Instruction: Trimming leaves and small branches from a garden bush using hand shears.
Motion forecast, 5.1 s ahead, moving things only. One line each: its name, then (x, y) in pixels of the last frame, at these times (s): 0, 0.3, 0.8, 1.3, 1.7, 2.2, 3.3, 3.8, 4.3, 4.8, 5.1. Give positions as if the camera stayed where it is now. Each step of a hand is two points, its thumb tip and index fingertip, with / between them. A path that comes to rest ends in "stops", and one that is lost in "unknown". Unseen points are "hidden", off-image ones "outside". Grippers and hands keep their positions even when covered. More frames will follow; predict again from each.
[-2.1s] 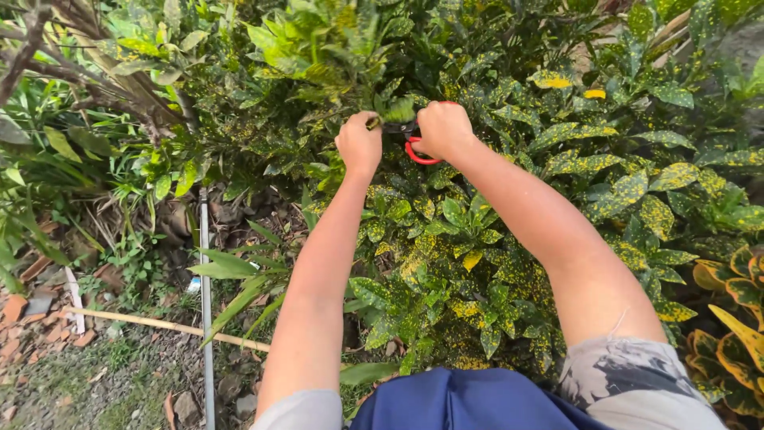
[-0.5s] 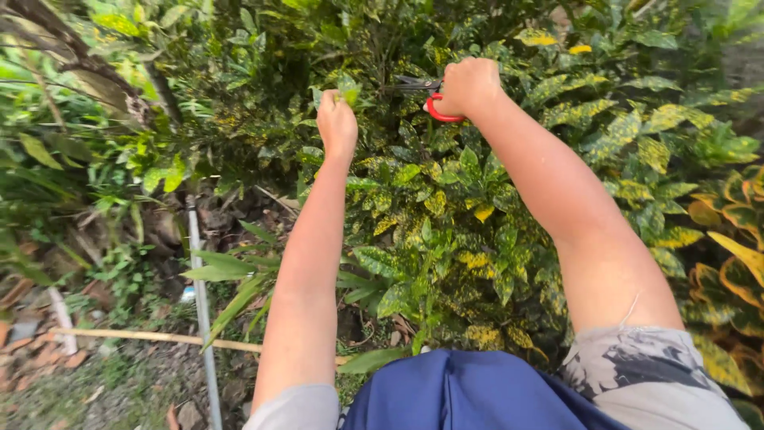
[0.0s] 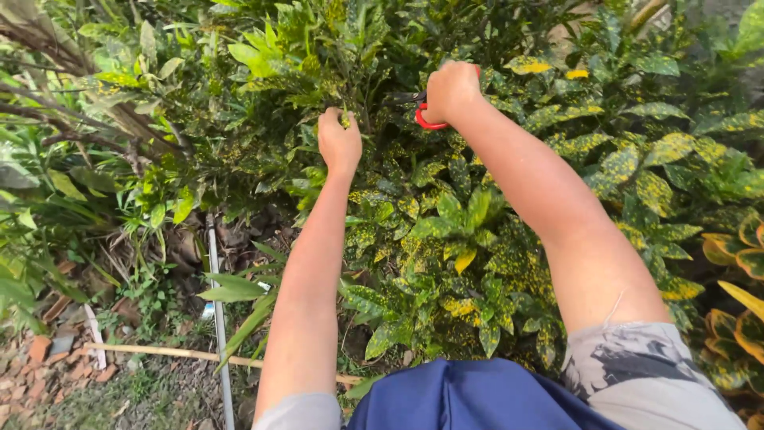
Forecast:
red-handled shears: (424, 100) (413, 112) (397, 118) (371, 106) (377, 110) (382, 111) (391, 176) (350, 269) (321, 325) (280, 290) (268, 241)
bunch of speckled leafy sprigs: (308, 66) (304, 60) (264, 85) (267, 82) (285, 82) (280, 75) (285, 170) (297, 247) (274, 314) hidden hidden
left hand: (351, 114)/(340, 113) (353, 110)/(342, 96) (320, 101)/(317, 106) (315, 112)/(308, 115) (336, 114)/(329, 113) (318, 123)/(313, 117) (338, 168)/(334, 164) (338, 272)/(331, 267) (308, 330)/(300, 325) (261, 291)/(249, 293) (260, 236)/(255, 233)
right hand: (426, 111)/(448, 95) (415, 123)/(434, 102) (401, 132)/(421, 110) (383, 116)/(383, 90) (389, 117)/(390, 96) (392, 132)/(406, 106) (390, 179)/(408, 167) (345, 271)/(373, 259) (313, 328)/(339, 320) (277, 292)/(300, 291) (263, 245)/(287, 242)

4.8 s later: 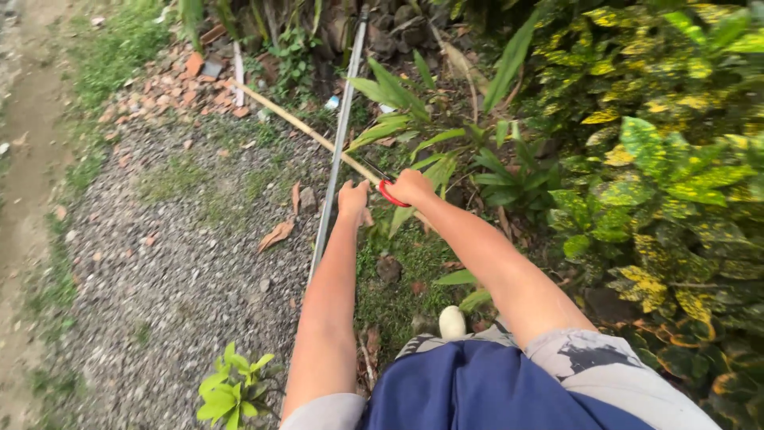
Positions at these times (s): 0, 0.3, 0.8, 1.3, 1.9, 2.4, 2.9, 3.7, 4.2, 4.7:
red-handled shears: (386, 185) (392, 130) (459, 15) outside outside outside outside outside outside outside
left hand: (367, 181)/(354, 179) (382, 124)/(377, 120) (417, 22)/(410, 15) outside outside outside outside outside outside outside
right hand: (383, 185)/(404, 193) (387, 132)/(410, 137) (447, 31)/(490, 26) outside outside outside outside outside outside outside

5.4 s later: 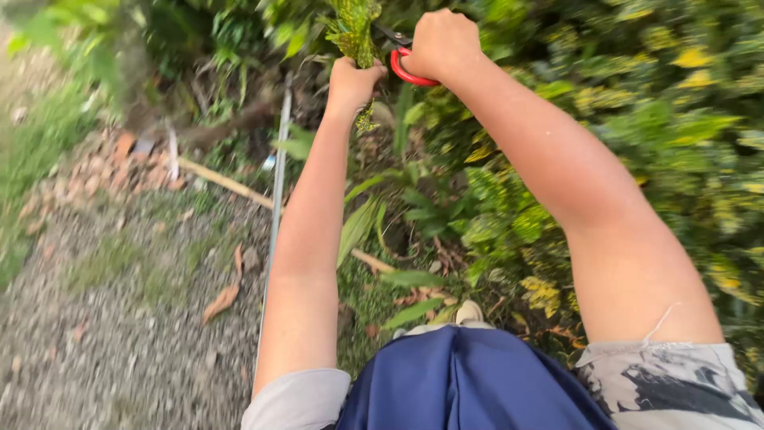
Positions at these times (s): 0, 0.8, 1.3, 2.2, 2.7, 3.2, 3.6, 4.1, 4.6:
red-handled shears: (405, 50) (385, 246) (353, 243) (274, 134) (291, 6) (361, 5) (335, 27) (340, 34) (329, 53)
bunch of speckled leafy sprigs: (356, 33) (345, 217) (315, 230) hidden hidden hidden hidden hidden hidden
small green leafy sprig: hidden hidden hidden hidden hidden (294, 18) (294, 23) (271, 31) (281, 35)
left hand: (384, 66)/(381, 66) (369, 254)/(354, 250) (334, 243)/(313, 248) (264, 126)/(258, 128) (269, 36)/(258, 30) (314, 56)/(274, 25) (313, 53)/(279, 31) (281, 48)/(276, 41) (283, 47)/(278, 39)
right hand: (406, 59)/(435, 46) (375, 251)/(397, 252) (347, 249)/(367, 250) (268, 130)/(290, 132) (281, 25)/(323, 13) (373, 15)/outside (351, 38)/(350, 6) (354, 46)/(362, 26) (336, 52)/(339, 42)

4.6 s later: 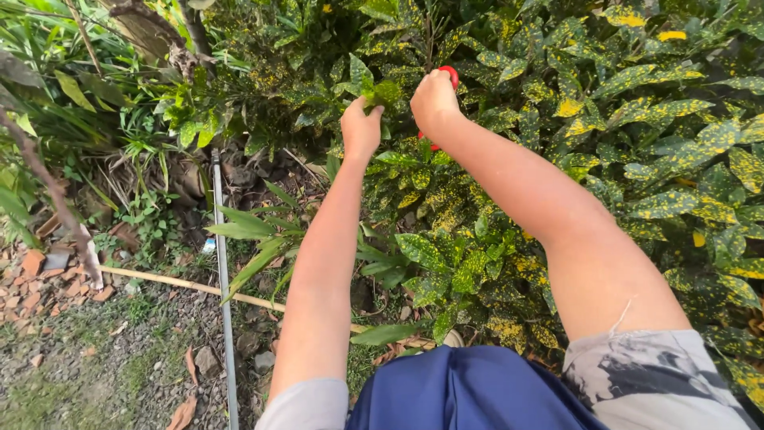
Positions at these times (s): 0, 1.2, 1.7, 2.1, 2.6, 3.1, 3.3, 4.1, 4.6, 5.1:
red-handled shears: (424, 115) (396, 157) (413, 247) (418, 262) (466, 175) (552, 108) (523, 122) (477, 160) (433, 178) (435, 178)
small green leafy sprig: (378, 93) (319, 146) (364, 228) hidden hidden hidden hidden hidden hidden hidden
small green leafy sprig: hidden hidden hidden hidden hidden (450, 132) (450, 132) (409, 154) (378, 163) (383, 165)
left hand: (379, 106)/(373, 95) (332, 158)/(324, 149) (365, 242)/(357, 239) (367, 261)/(339, 252) (428, 206)/(397, 184) (458, 160)/(414, 134) (455, 158)/(413, 134) (412, 155)/(406, 153) (389, 165)/(373, 161) (391, 168)/(377, 164)
right hand: (431, 115)/(436, 105) (396, 167)/(425, 160) (418, 244)/(431, 239) (418, 261)/(431, 256) (463, 197)/(494, 171) (553, 123)/(583, 89) (530, 133)/(545, 101) (484, 159)/(489, 147) (440, 177)/(443, 171) (440, 175)/(446, 164)

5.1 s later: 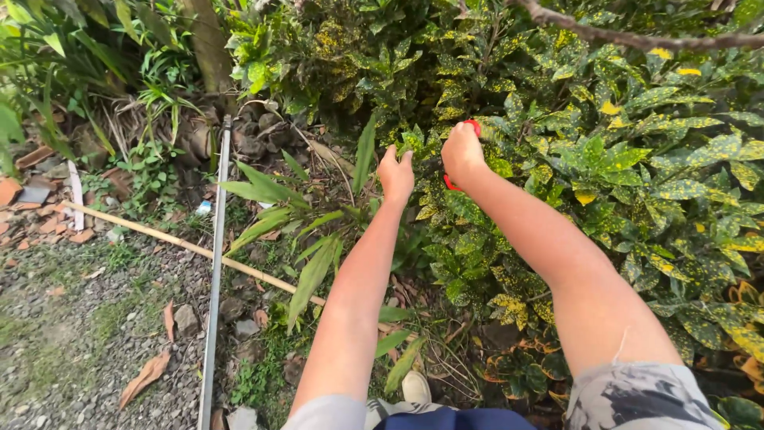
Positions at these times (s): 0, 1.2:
red-handled shears: (451, 165) (434, 284)
small green leafy sprig: (408, 143) (380, 281)
left hand: (408, 150)/(392, 145) (371, 271)/(353, 264)
right hand: (456, 163)/(463, 152) (437, 287)/(451, 282)

